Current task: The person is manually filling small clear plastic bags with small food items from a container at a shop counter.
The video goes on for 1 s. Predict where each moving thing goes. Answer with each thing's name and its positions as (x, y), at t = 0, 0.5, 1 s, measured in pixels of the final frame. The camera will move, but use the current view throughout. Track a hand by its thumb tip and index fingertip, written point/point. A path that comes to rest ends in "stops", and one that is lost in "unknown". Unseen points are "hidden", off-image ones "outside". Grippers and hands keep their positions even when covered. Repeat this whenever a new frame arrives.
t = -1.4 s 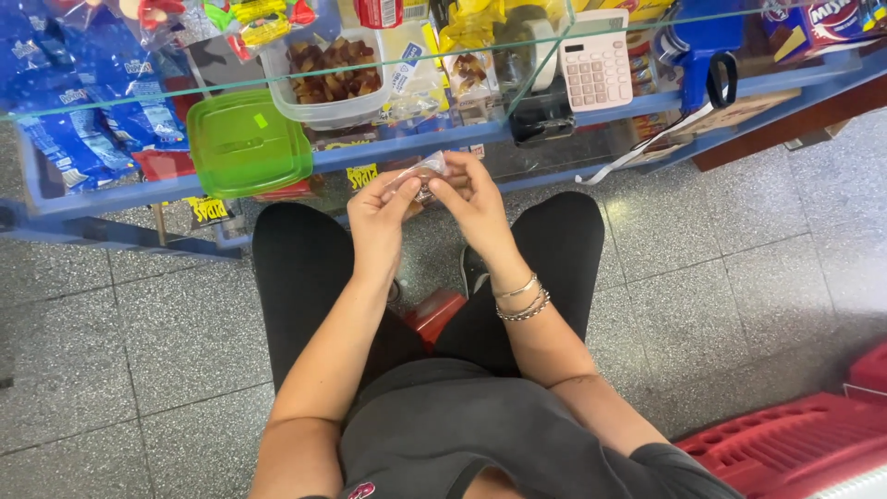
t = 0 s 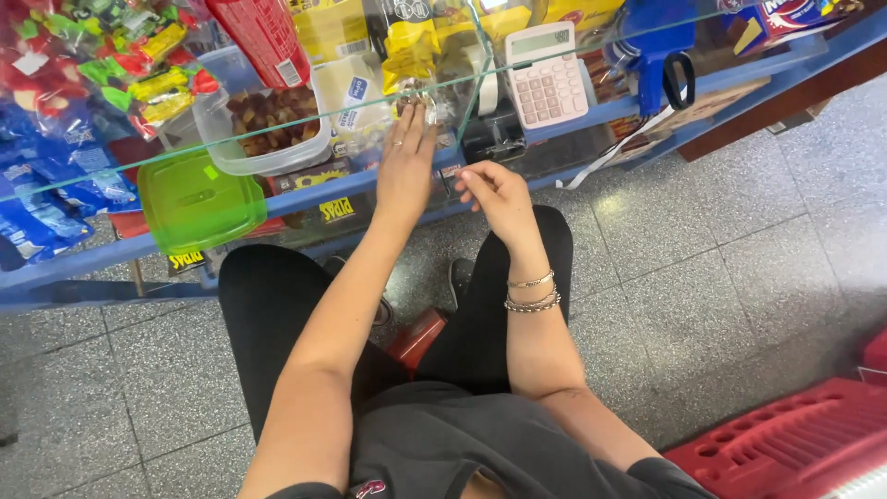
left hand: (424, 147)/(431, 125) (370, 138)/(371, 136) (376, 116)/(379, 111)

